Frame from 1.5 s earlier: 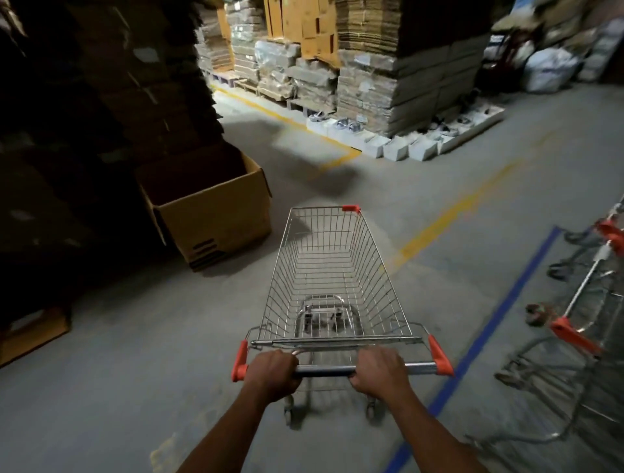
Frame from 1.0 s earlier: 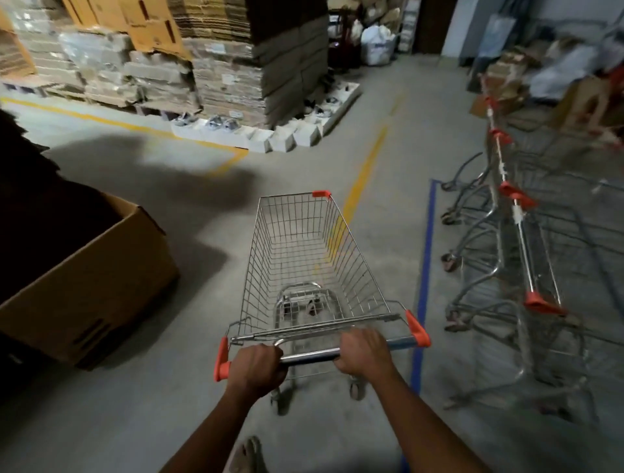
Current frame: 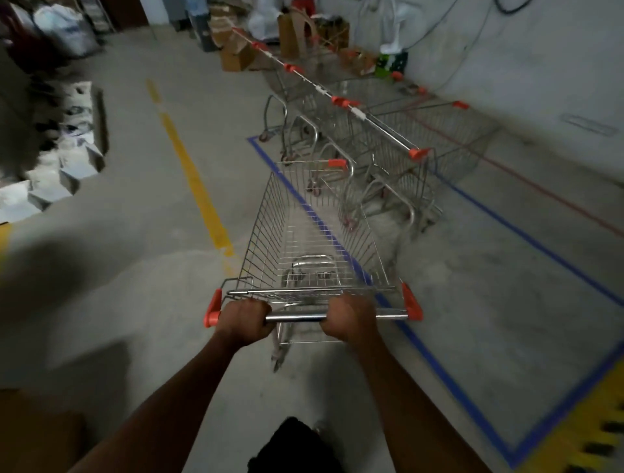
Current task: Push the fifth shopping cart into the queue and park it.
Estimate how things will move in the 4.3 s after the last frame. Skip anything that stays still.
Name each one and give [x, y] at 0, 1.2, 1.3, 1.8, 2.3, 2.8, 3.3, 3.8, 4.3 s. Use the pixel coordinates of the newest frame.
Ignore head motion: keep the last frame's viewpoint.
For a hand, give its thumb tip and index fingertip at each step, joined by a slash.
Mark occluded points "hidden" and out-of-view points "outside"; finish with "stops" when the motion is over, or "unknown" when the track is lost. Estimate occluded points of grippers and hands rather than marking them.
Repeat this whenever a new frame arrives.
wire shopping cart with red corners: [310, 244] [394, 292] [408, 287] [457, 259] [493, 223] [508, 204] [512, 199] [504, 196] [504, 193]
left hand: [274, 318]/[260, 318] [301, 336]/[302, 325] [316, 321]/[315, 312] [382, 274]/[381, 267] [425, 223]/[423, 222] [448, 193]/[447, 191] [454, 185]/[452, 185] [443, 184]/[442, 183] [438, 180]/[440, 178]
right hand: [326, 320]/[334, 318] [335, 372]/[356, 384] [349, 355]/[370, 367] [415, 302]/[430, 311] [457, 245]/[470, 255] [478, 210]/[489, 222] [482, 205]/[494, 216] [472, 204]/[481, 213] [468, 202]/[480, 212]

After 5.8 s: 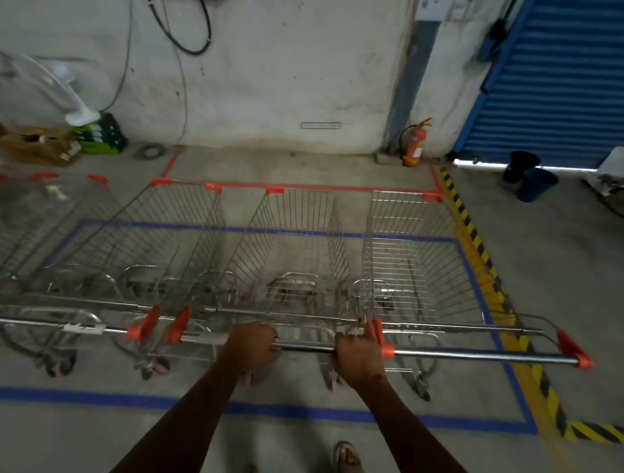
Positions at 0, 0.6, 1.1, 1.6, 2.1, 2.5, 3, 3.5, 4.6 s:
wire shopping cart with red corners: [288, 273] [298, 270] [311, 271] [330, 266] stops
wire shopping cart with red corners: [156, 261] [156, 261] [144, 263] [162, 263] [172, 259] [179, 259] [180, 258] [179, 259] [184, 254]
left hand: [277, 348]/[268, 342] [222, 355]/[227, 326] [120, 361]/[123, 329] [76, 344]/[84, 331] [55, 324]/[61, 318] [66, 327]/[70, 320] [51, 328]/[55, 319] outside outside
right hand: [337, 358]/[347, 354] [289, 362]/[308, 345] [162, 352]/[163, 321] [79, 337]/[95, 325] [62, 327]/[109, 323] [72, 330]/[114, 329] [71, 325]/[109, 327] outside outside

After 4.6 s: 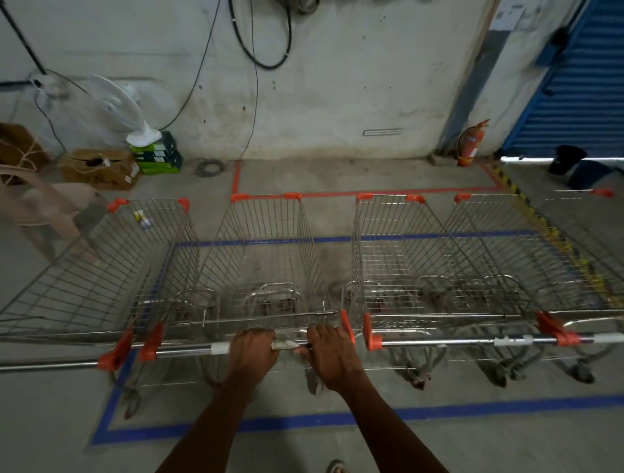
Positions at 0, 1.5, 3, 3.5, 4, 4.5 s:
wire shopping cart with red corners: [258, 273] [263, 275] [225, 270] stops
wire shopping cart with red corners: [112, 281] [118, 283] [153, 279] [151, 277] [147, 280] [146, 280]
left hand: [274, 356]/[269, 352] [158, 381]/[161, 338] [102, 358]/[98, 349] [95, 357]/[97, 351] [99, 357]/[102, 352] [87, 360]/[99, 332]
right hand: [295, 342]/[313, 337] [195, 359]/[212, 346] [84, 358]/[118, 350] [91, 337]/[114, 355] [88, 334]/[106, 354] [100, 332]/[113, 335]

